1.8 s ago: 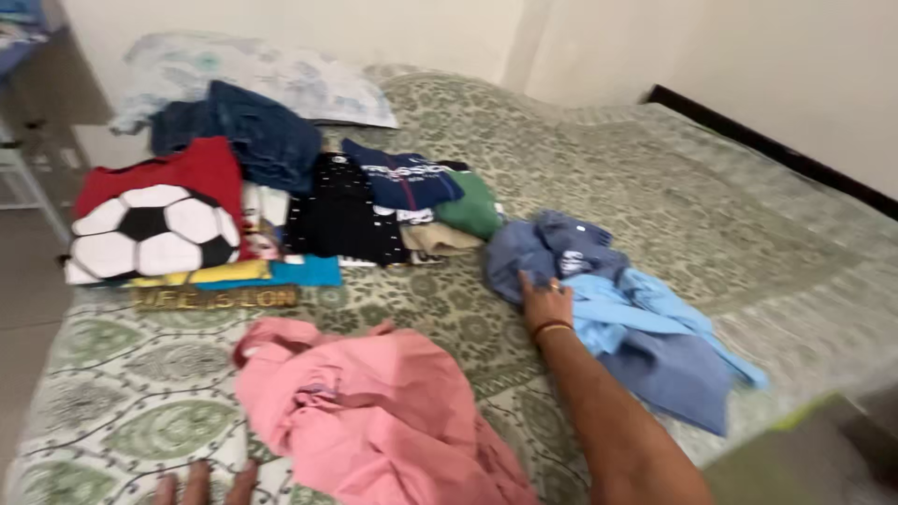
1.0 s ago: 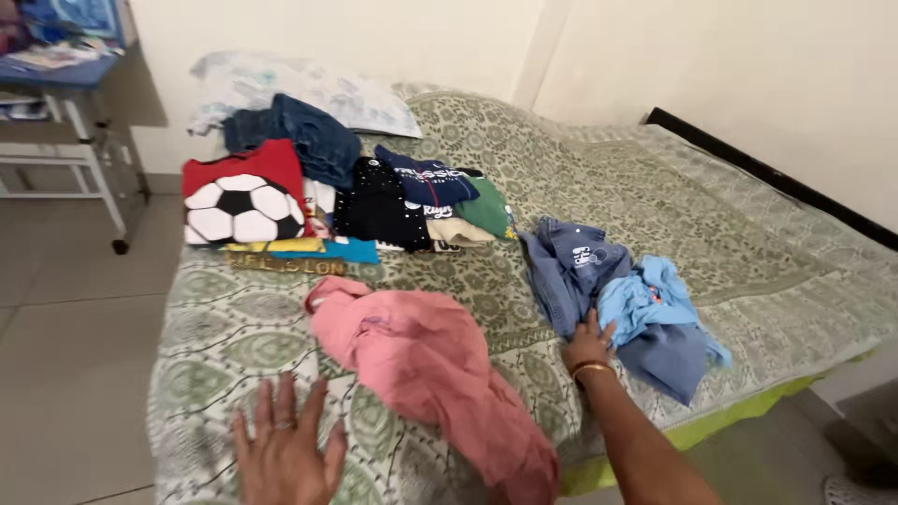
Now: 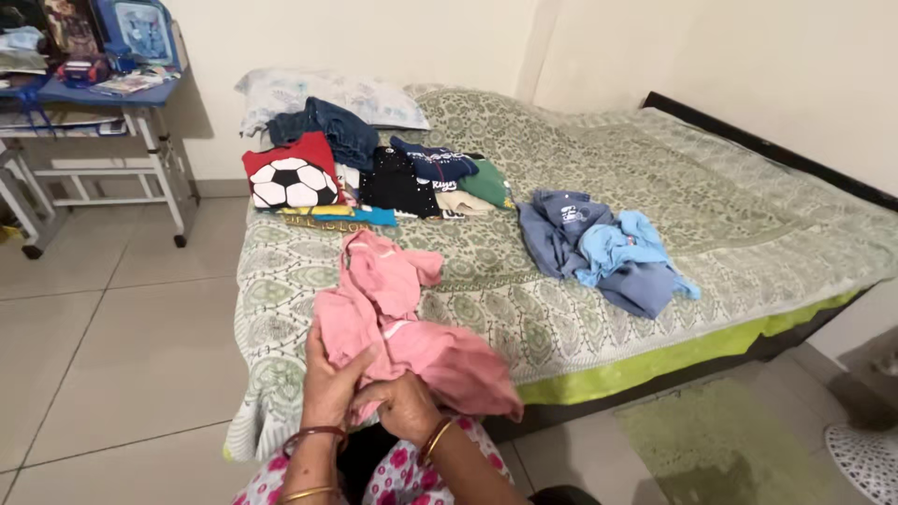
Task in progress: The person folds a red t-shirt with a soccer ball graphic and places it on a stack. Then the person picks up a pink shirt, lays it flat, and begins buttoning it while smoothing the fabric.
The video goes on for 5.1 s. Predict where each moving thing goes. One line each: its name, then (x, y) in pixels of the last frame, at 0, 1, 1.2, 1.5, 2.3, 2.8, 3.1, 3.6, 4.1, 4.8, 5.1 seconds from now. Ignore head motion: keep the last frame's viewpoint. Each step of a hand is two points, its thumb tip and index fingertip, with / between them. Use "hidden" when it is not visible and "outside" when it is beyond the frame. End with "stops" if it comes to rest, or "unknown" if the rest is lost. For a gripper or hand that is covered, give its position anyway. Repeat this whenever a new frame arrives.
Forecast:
pink short-sleeved shirt: (400, 334) (385, 419) (402, 432) (410, 446) (405, 423) (398, 425) (413, 431) (423, 456) (416, 449) (400, 430) (400, 431)
left hand: (370, 349)/(323, 318) (331, 390)/(348, 387) (345, 378)/(368, 367) (374, 347)/(375, 342) (263, 318)/(291, 323) (228, 341)/(241, 332) (300, 334)/(308, 334) (385, 355)/(387, 347) (281, 334)/(281, 334) (245, 345)/(261, 363) (247, 351)/(260, 371)
right hand: (390, 404)/(356, 404) (385, 399)/(390, 341) (408, 409)/(424, 339) (442, 357)/(460, 363) (467, 380)/(488, 374) (521, 315)/(531, 310) (505, 308)/(512, 312) (417, 414)/(460, 387) (509, 400)/(503, 397) (538, 310)/(521, 315) (533, 308)/(516, 313)

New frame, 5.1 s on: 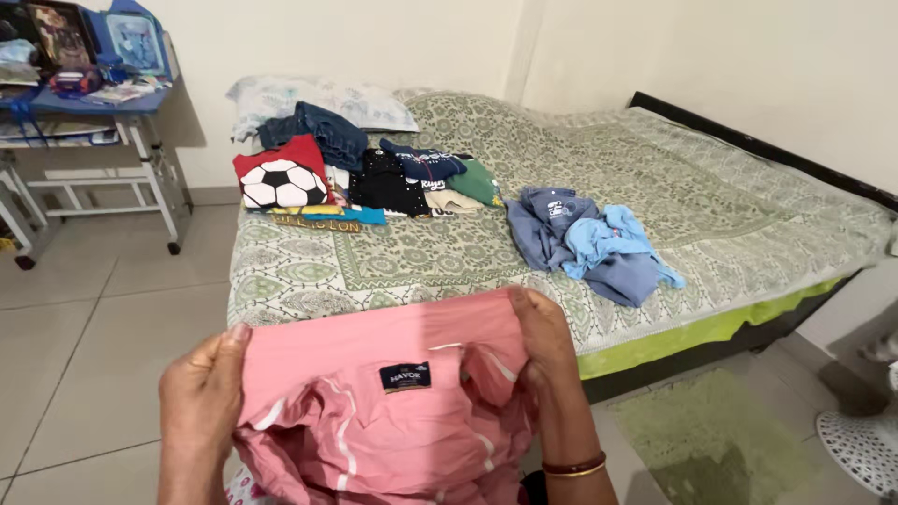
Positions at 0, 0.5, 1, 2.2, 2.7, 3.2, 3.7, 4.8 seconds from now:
pink short-sleeved shirt: (390, 407) (403, 433) (398, 305) (369, 304) (368, 302) (374, 321) (384, 321) (389, 307)
left hand: (241, 332)/(255, 352) (284, 428)/(282, 396) (188, 221)/(210, 250) (312, 342)/(282, 314) (267, 354)/(254, 356) (248, 377)/(221, 365) (295, 384)/(271, 364) (374, 375)/(388, 372)
right hand: (517, 290)/(501, 296) (517, 346)/(504, 320) (583, 191)/(574, 151) (425, 325)/(435, 297) (486, 321)/(485, 329) (535, 317)/(531, 320) (486, 337)/(513, 323) (417, 361)/(399, 357)

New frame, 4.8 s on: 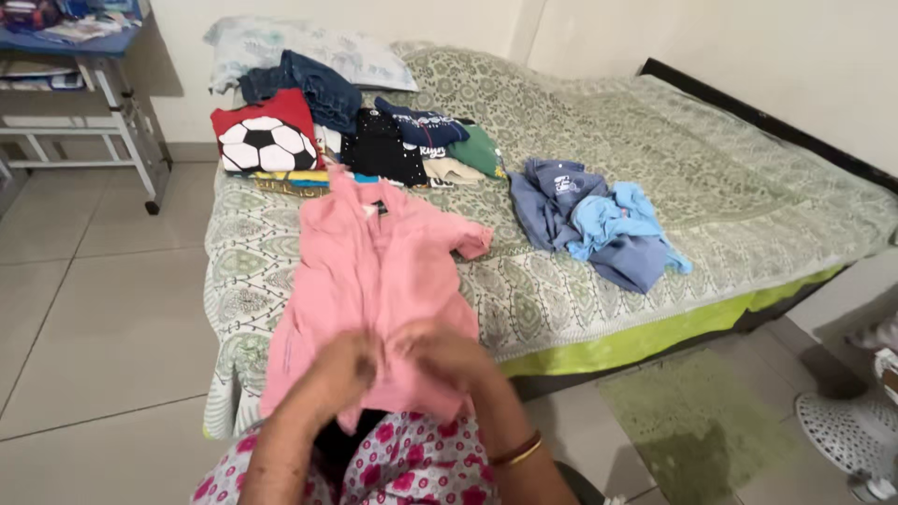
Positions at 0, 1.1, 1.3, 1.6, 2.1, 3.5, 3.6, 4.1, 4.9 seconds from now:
pink short-sleeved shirt: (379, 295) (404, 282) (409, 279) (415, 289) (427, 293) (376, 302) stops
left hand: (361, 369)/(376, 366) (405, 407)/(404, 391) (429, 411)/(426, 396) (410, 383)/(404, 371) (378, 308)/(366, 299) (272, 319)/(266, 332) (275, 321)/(273, 342) (291, 328)/(276, 305) (221, 308)/(221, 329)
right hand: (407, 353)/(388, 348) (444, 301)/(457, 282) (396, 275)/(408, 255) (365, 262)/(386, 247) (453, 270)/(441, 264) (388, 273)/(384, 249) (388, 274)/(383, 250) (387, 274)/(389, 248) (390, 272)/(397, 260)

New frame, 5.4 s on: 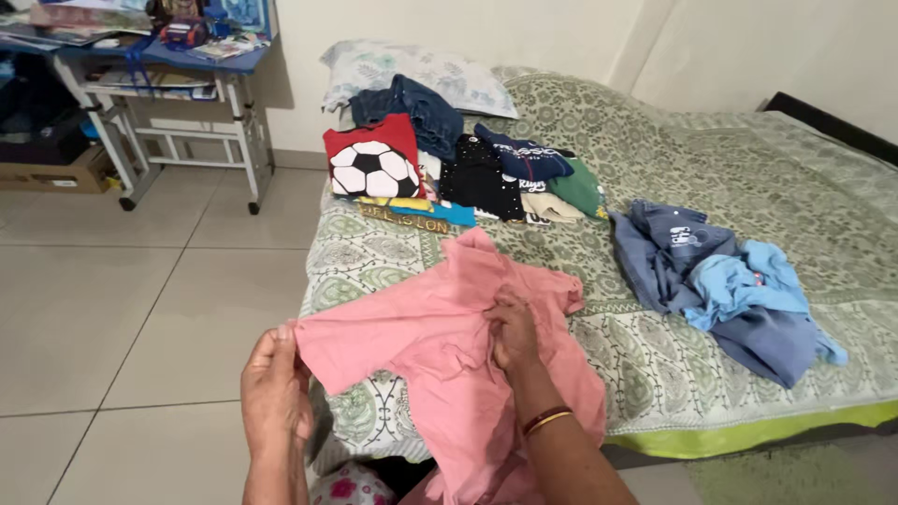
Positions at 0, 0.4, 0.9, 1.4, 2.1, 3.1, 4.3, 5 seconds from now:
pink short-sleeved shirt: (467, 358) (463, 354) (446, 338) (440, 340) (463, 377) (470, 410) (490, 440) (476, 385)
left hand: (282, 334)/(300, 333) (343, 339)/(340, 324) (293, 289)/(297, 285) (307, 338)/(307, 324) (455, 486)/(452, 473) outside outside (466, 362)/(460, 337)
right hand: (488, 313)/(498, 302) (491, 303)/(489, 293) (462, 268)/(463, 254) (453, 277)/(447, 276) (517, 404)/(513, 394) (531, 502)/(541, 503) outside/(657, 491) (502, 361)/(525, 349)

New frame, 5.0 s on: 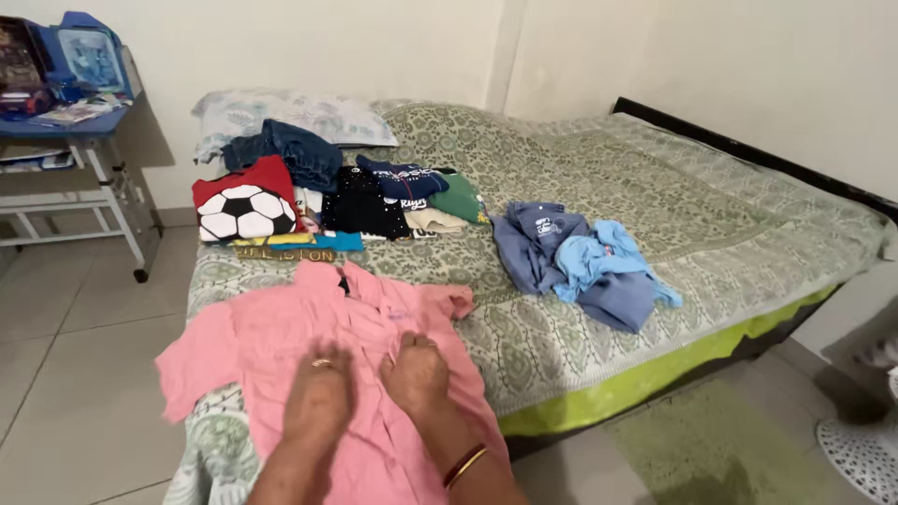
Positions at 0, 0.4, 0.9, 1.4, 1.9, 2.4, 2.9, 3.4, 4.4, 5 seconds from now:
pink short-sleeved shirt: (365, 386) (348, 378) (362, 356) (356, 355) (346, 359) (345, 361) (341, 362) (345, 363) (330, 343) (336, 345)
left hand: (349, 366)/(342, 345) (343, 366)/(330, 338) (364, 309)/(349, 322) (362, 298)/(350, 305) (360, 311)/(345, 317) (367, 318)/(358, 306) (360, 307)/(353, 295) (342, 295)/(320, 290) (249, 273)/(262, 277) (274, 278)/(265, 269)
right hand: (387, 360)/(408, 345) (369, 355)/(375, 344) (457, 318)/(460, 315) (458, 285)/(456, 286) (459, 317)/(478, 317) (454, 283)/(454, 289) (467, 275)/(478, 285) (448, 282)/(470, 261) (405, 261)/(402, 260) (402, 270)/(407, 261)

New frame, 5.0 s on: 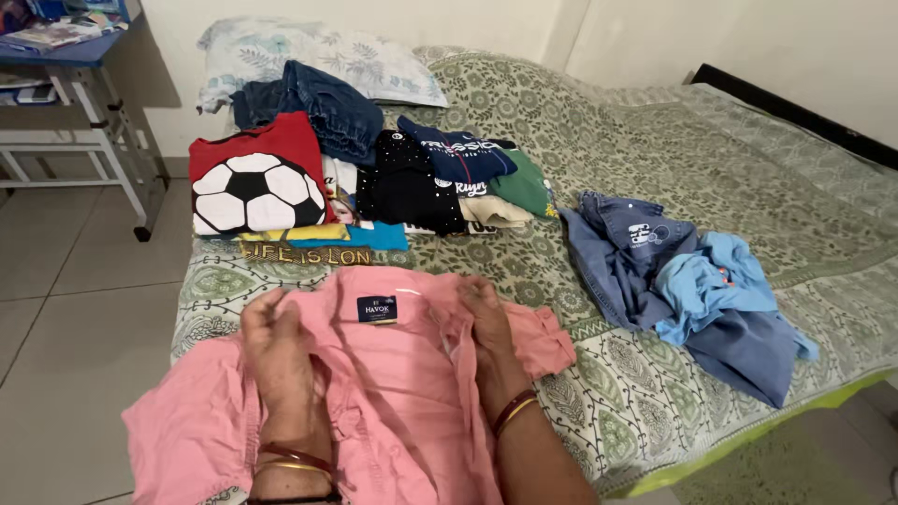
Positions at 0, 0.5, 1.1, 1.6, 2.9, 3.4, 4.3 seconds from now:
pink short-sleeved shirt: (372, 407) (369, 412) (372, 404) (374, 413) (388, 451) (415, 497) outside
left hand: (291, 308)/(279, 294) (328, 316)/(318, 306) (354, 302)/(337, 310) (374, 350)/(364, 348) (390, 395)/(380, 387) (414, 447)/(380, 399) outside
right hand: (462, 299)/(469, 287) (435, 309)/(437, 296) (425, 305)/(431, 312) (414, 334)/(418, 326) (420, 387)/(421, 367) (427, 399)/(427, 367) outside

